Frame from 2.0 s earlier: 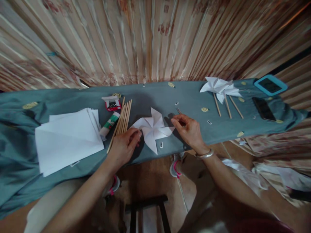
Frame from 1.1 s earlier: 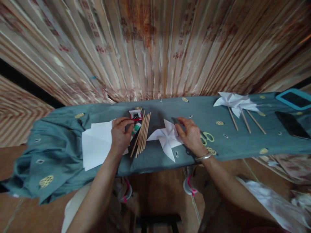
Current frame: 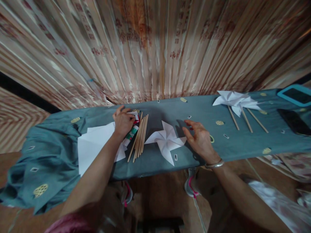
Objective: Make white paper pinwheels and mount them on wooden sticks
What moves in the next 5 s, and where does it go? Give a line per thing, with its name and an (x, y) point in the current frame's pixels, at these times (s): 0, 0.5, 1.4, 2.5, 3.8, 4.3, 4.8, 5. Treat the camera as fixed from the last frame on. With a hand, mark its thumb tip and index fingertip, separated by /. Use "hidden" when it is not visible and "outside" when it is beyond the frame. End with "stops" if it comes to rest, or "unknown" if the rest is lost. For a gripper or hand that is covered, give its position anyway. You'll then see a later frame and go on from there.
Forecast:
small metal thumbtack: hidden hidden (170, 151) (183, 134) hidden (175, 137) (173, 138) (172, 139)
left hand: (133, 118)/(136, 119) (130, 117)/(132, 118) (173, 152)/(173, 152) (159, 144)/(158, 148) (169, 138)/(170, 135) (174, 139)/(172, 138) stops
right hand: (184, 127)/(183, 122) (182, 128)/(180, 122) (171, 152)/(167, 148) (183, 134)/(183, 134) (177, 134)/(177, 134) (178, 138)/(175, 140) stops

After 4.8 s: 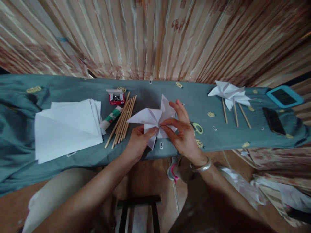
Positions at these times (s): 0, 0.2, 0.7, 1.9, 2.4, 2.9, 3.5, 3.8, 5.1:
right hand: (164, 126)/(160, 128) (163, 126)/(160, 128) (163, 127)/(160, 129) (160, 129)/(173, 102) (160, 129)/(163, 116) stops

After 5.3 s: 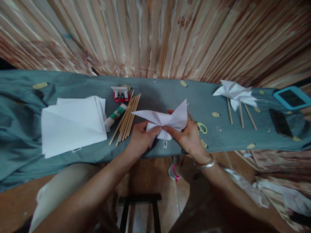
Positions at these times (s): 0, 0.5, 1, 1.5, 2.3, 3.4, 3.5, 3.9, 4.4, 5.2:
white paper pinwheel: (163, 122) (172, 117) (175, 116) (176, 117) (152, 149) (147, 175) (147, 174) (147, 174) (152, 165) (165, 171)
wooden stick: hidden hidden hidden hidden (147, 123) (145, 138) (145, 139) (145, 139) (149, 141) (169, 150)
small metal thumbtack: (163, 127) (173, 119) (175, 119) (176, 120) hidden hidden hidden hidden hidden hidden
left hand: (163, 127)/(160, 129) (146, 115)/(150, 113) (126, 116)/(129, 116) (126, 118)/(127, 118) (153, 120)/(150, 130) (156, 120)/(153, 135) (156, 120)/(154, 135) (158, 123)/(158, 126) (164, 130)/(160, 135) (172, 150)/(174, 152)
right hand: (164, 127)/(168, 113) (172, 120)/(176, 111) (177, 119)/(179, 113) (178, 120)/(179, 112) (163, 150)/(158, 146) (162, 171)/(151, 166) (163, 170)/(152, 165) (162, 171)/(151, 166) (169, 164)/(160, 158) (186, 171)/(174, 155)

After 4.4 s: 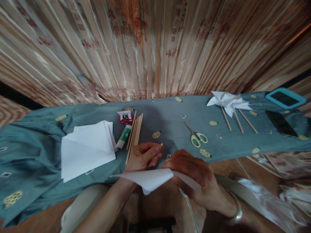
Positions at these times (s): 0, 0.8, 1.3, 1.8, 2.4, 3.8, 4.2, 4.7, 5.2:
white paper pinwheel: (158, 179) (169, 183) (167, 186) (167, 187) (168, 191) (162, 151) (160, 151) (161, 151) (161, 148)
wooden stick: (154, 157) (171, 164) (172, 165) (171, 165) (170, 165) hidden hidden hidden hidden
left hand: (164, 146)/(163, 151) (173, 164)/(175, 165) (171, 166)/(176, 166) (172, 165)/(175, 164) (170, 166)/(175, 165) (160, 151)/(159, 156) (158, 151)/(155, 157) (158, 151)/(155, 156) unknown
right hand: (172, 176)/(163, 172) (187, 181)/(175, 168) (188, 183)/(174, 170) (187, 182)/(174, 168) (182, 178)/(172, 169) (163, 151)/(164, 153) (163, 150)/(164, 154) (162, 150)/(166, 156) (162, 148)/(165, 152)

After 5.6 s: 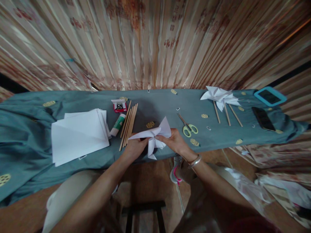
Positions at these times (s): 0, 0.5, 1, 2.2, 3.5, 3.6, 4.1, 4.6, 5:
white paper pinwheel: (154, 137) (153, 137) (154, 138) (154, 140) (155, 127) (157, 125) (161, 116) (160, 110) (153, 104)
small metal thumbtack: hidden hidden hidden hidden hidden hidden hidden (160, 111) (152, 105)
right hand: (155, 137)/(158, 139) (155, 138)/(158, 140) (155, 139)/(161, 142) (156, 141)/(163, 143) (157, 130)/(157, 128) (159, 128)/(159, 125) (164, 119)/(162, 116) (169, 112)/(165, 106) (173, 107)/(166, 106)

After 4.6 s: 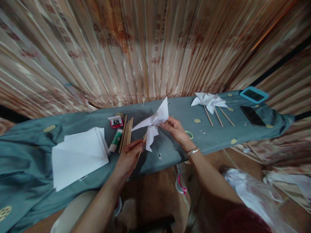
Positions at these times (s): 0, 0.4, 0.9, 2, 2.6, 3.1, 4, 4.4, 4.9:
white paper pinwheel: (153, 123) (146, 118) (140, 118) (143, 118) (140, 117) (133, 113) (153, 117) (165, 126) (165, 123)
wooden stick: (142, 145) (139, 149) (141, 151) (141, 149) (138, 144) (138, 143) (145, 148) (150, 159) (152, 157)
small metal thumbtack: (153, 124) (145, 119) (140, 118) (143, 118) (140, 117) (134, 113) hidden hidden hidden
left hand: (146, 144)/(145, 141) (142, 141)/(140, 138) (142, 142)/(141, 143) (143, 141)/(141, 138) (140, 139)/(137, 135) (137, 137)/(135, 134) (147, 152)/(146, 149) (152, 161)/(154, 160) (154, 163)/(155, 161)
right hand: (160, 125)/(157, 119) (164, 119)/(159, 118) (160, 123)/(162, 111) (163, 123)/(162, 114) (153, 125)/(154, 128) (138, 159)/(139, 158) (174, 121)/(174, 106) (180, 118)/(180, 98) (175, 125)/(164, 114)

